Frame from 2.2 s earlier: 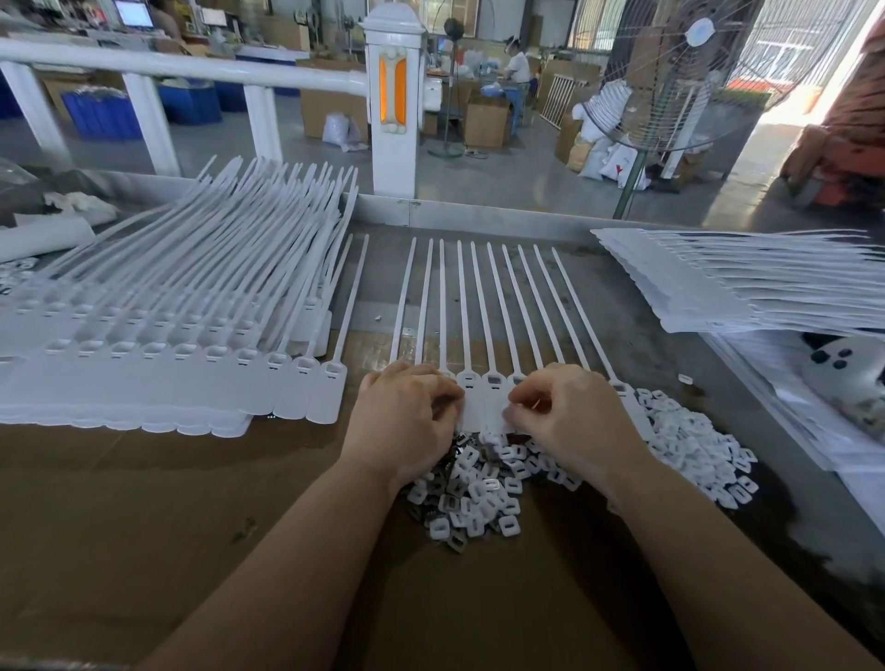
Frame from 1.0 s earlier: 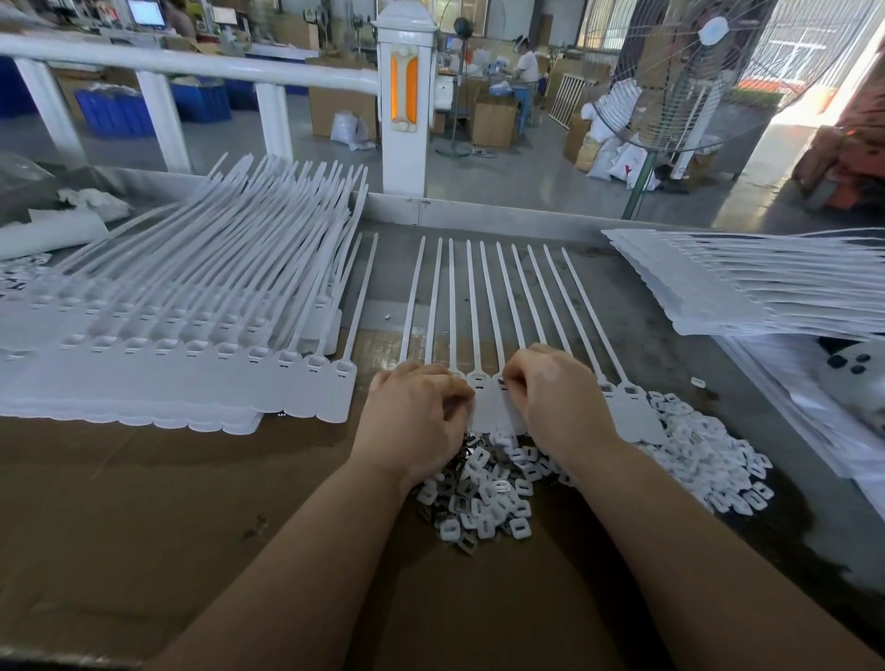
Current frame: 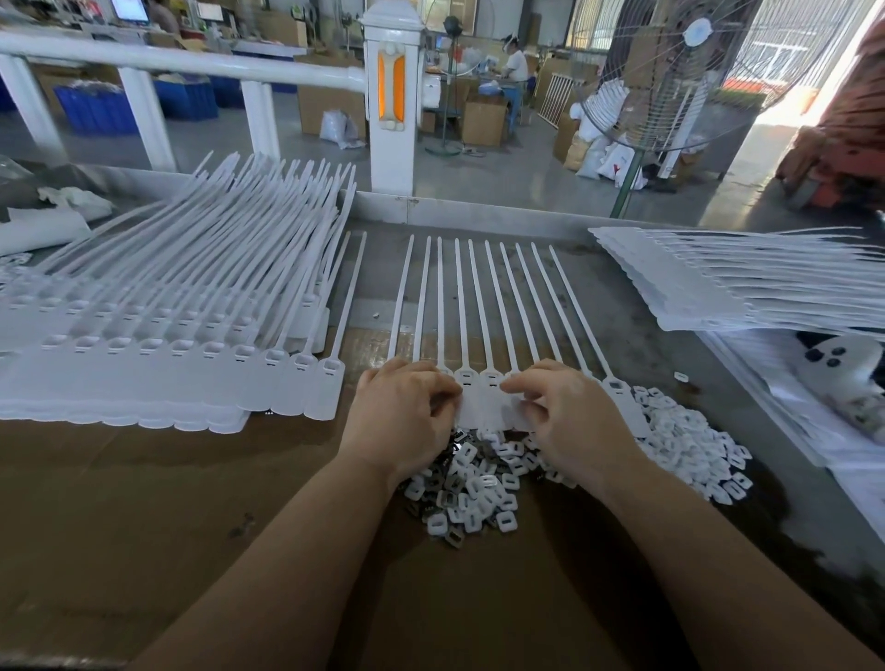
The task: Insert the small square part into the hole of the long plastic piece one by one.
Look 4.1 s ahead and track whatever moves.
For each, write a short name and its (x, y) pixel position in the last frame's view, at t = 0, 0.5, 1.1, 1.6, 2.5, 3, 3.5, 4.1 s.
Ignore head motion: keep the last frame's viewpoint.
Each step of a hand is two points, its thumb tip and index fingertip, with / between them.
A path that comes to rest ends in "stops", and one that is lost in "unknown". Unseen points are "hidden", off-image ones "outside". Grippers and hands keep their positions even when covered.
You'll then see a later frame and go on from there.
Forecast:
small white square insert: hidden (507, 441) (530, 437) (539, 402) (518, 373) stops
right hand: (521, 390)/(496, 377) (502, 438)/(498, 429) (527, 429)/(516, 426) (538, 395)/(526, 395) (521, 362)/(515, 370) (542, 375)/(511, 361) (546, 382)/(509, 366) (545, 422)/(525, 419)

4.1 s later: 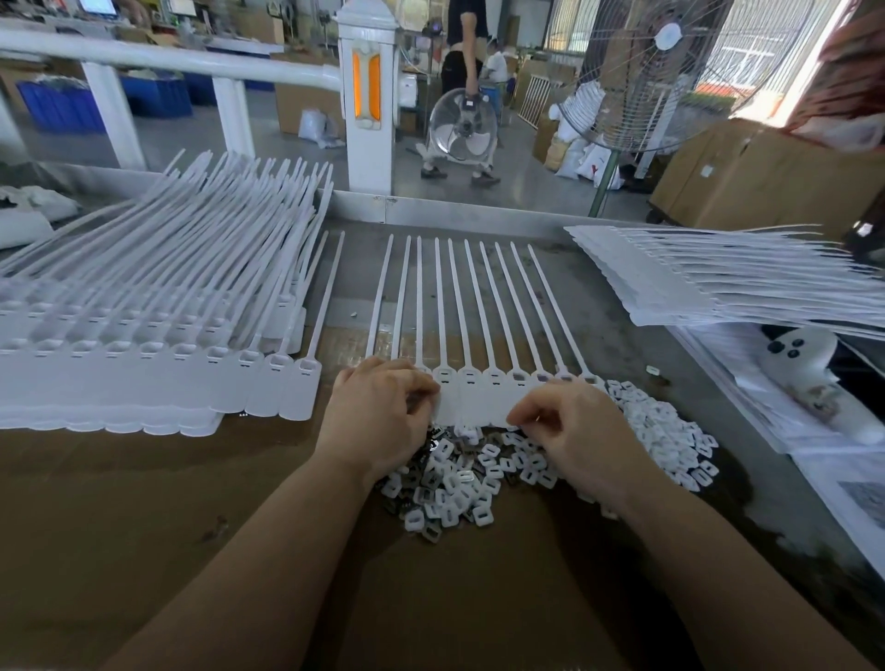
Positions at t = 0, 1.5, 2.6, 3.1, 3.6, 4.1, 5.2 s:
right hand: (520, 416)/(502, 414) (537, 365)/(529, 364) (527, 361)/(523, 368) (533, 369)/(521, 370) (532, 362)/(521, 368) stops

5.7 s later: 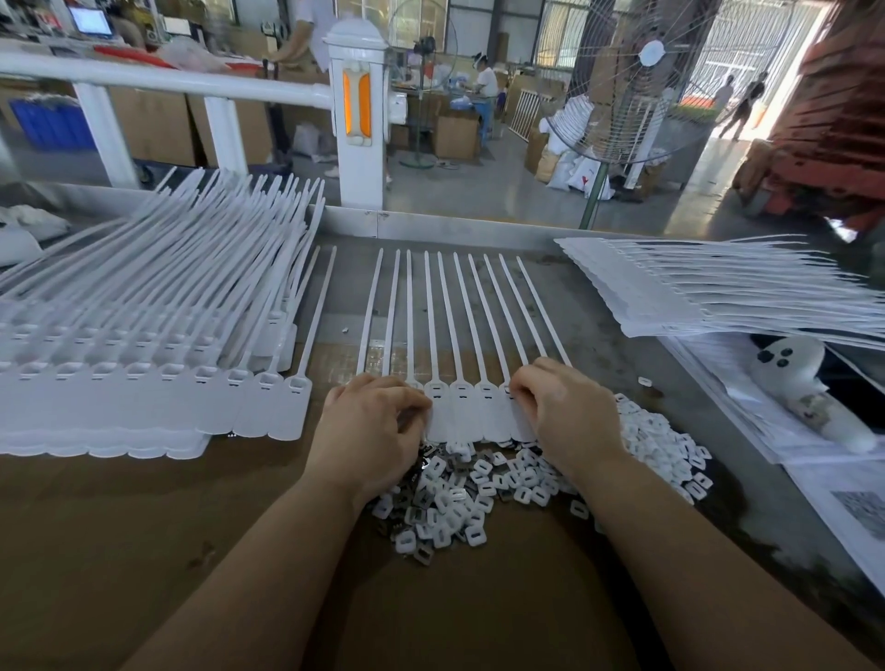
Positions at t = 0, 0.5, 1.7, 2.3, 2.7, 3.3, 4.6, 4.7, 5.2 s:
small white square insert: hidden hidden hidden hidden hidden (524, 447) (538, 385) stops
right hand: (522, 378)/(515, 387) (526, 385)/(522, 393) (522, 369)/(518, 375) (524, 391)/(512, 394) (540, 391)/(505, 381) (520, 444)/(508, 435) (541, 378)/(535, 376) stops

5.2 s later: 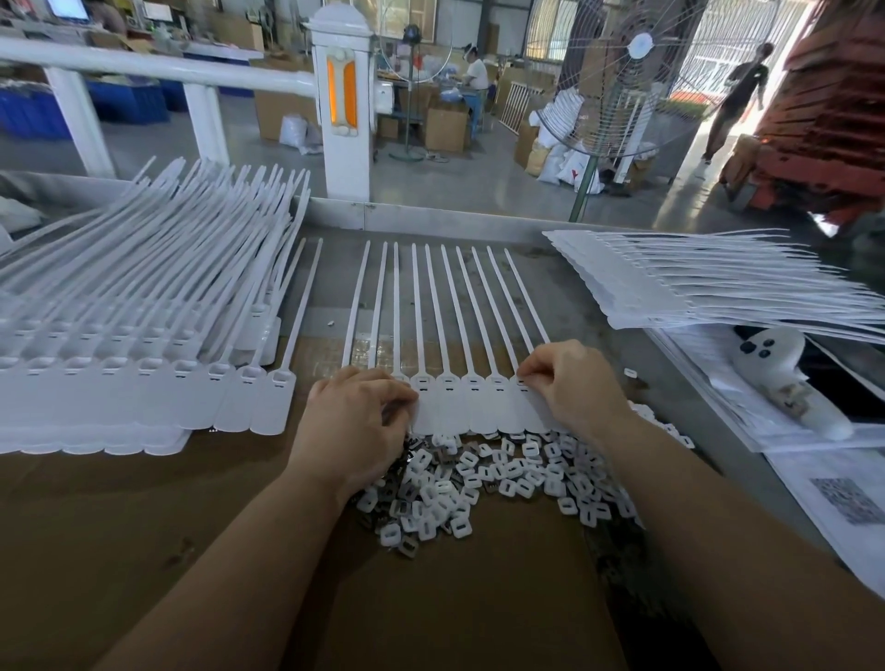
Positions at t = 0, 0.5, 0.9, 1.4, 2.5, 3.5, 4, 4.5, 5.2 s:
small white square insert: hidden hidden hidden (531, 453) (542, 377) stops
right hand: (526, 369)/(516, 370) (553, 380)/(518, 373) (530, 412)/(518, 409) (524, 450)/(529, 448) (547, 369)/(538, 373) (553, 377)/(544, 372) (552, 373)/(544, 374) (547, 375)/(538, 374) (570, 382)/(540, 378)

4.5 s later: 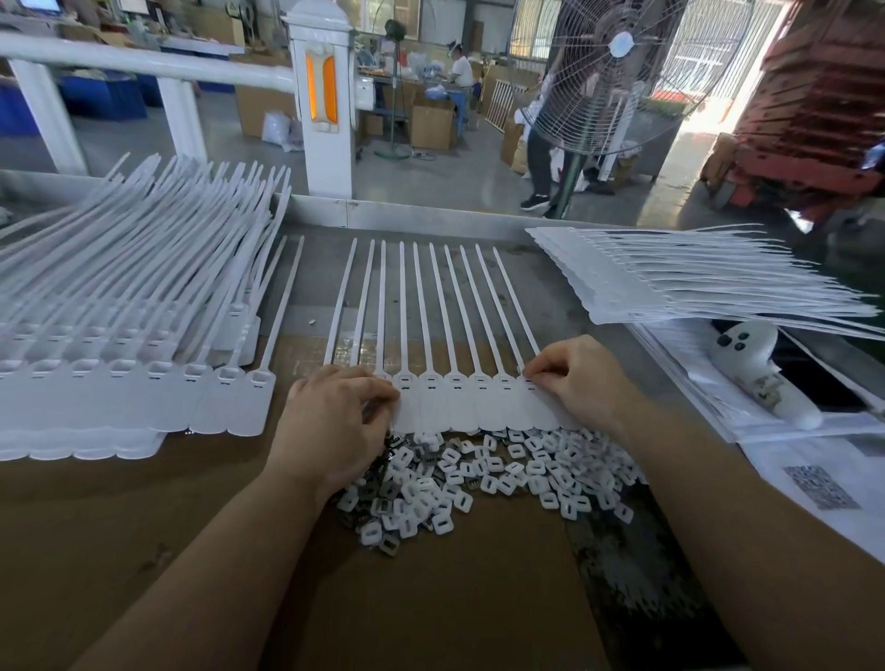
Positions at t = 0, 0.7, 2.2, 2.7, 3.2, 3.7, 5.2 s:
strip of white plastic seal ties: (442, 385) (442, 385) (443, 385) (444, 384) (444, 385) (444, 387) (447, 358)
left hand: (393, 394)/(401, 385) (393, 393)/(401, 383) (395, 394)/(401, 383) (393, 393)/(401, 383) (393, 393)/(401, 385) (392, 393)/(400, 385) (435, 406)/(443, 407)
right hand: (530, 370)/(521, 369) (552, 377)/(523, 373) (551, 368)/(547, 376) (558, 376)/(552, 380) (554, 372)/(545, 376) (566, 373)/(545, 370) (514, 381)/(477, 355)

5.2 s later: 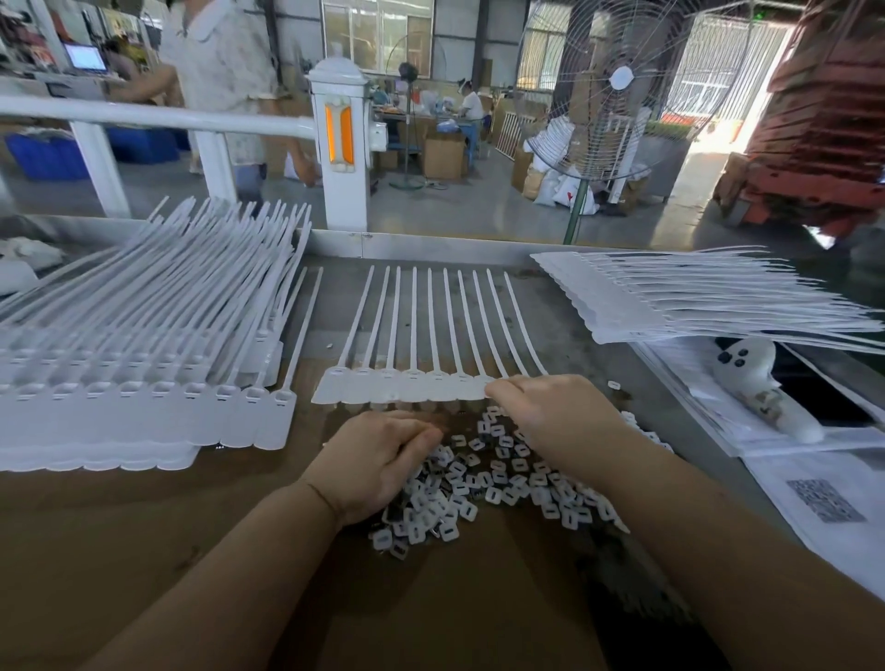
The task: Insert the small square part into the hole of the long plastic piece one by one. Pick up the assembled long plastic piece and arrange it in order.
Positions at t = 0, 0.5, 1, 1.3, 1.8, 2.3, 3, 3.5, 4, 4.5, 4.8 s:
strip of white plastic seal ties: (449, 375) (452, 372) (458, 365) (456, 374) (449, 392) (445, 402) stops
strip of white plastic seal ties: (135, 397) (135, 397) (135, 397) (135, 397) (135, 397) (131, 396) (145, 374) (284, 418) (328, 369) (432, 324) (450, 343)
left hand: (441, 421)/(450, 423) (458, 433)/(477, 439) (504, 417)/(514, 398) (512, 444)/(521, 437) (457, 415)/(462, 433) (290, 377)/(265, 343) (303, 327)/(289, 342) (417, 361)/(406, 360) (390, 433)/(384, 314) (334, 374)/(331, 310) (329, 388)/(343, 335)
right hand: (516, 397)/(481, 374) (520, 393)/(482, 372) (515, 390)/(483, 370) (511, 400)/(488, 388) (510, 414)/(481, 397) (497, 425)/(480, 423) (472, 409)/(456, 389) (415, 354)/(400, 372) (447, 356)/(441, 328) (529, 338)/(523, 308) (553, 351)/(550, 329)

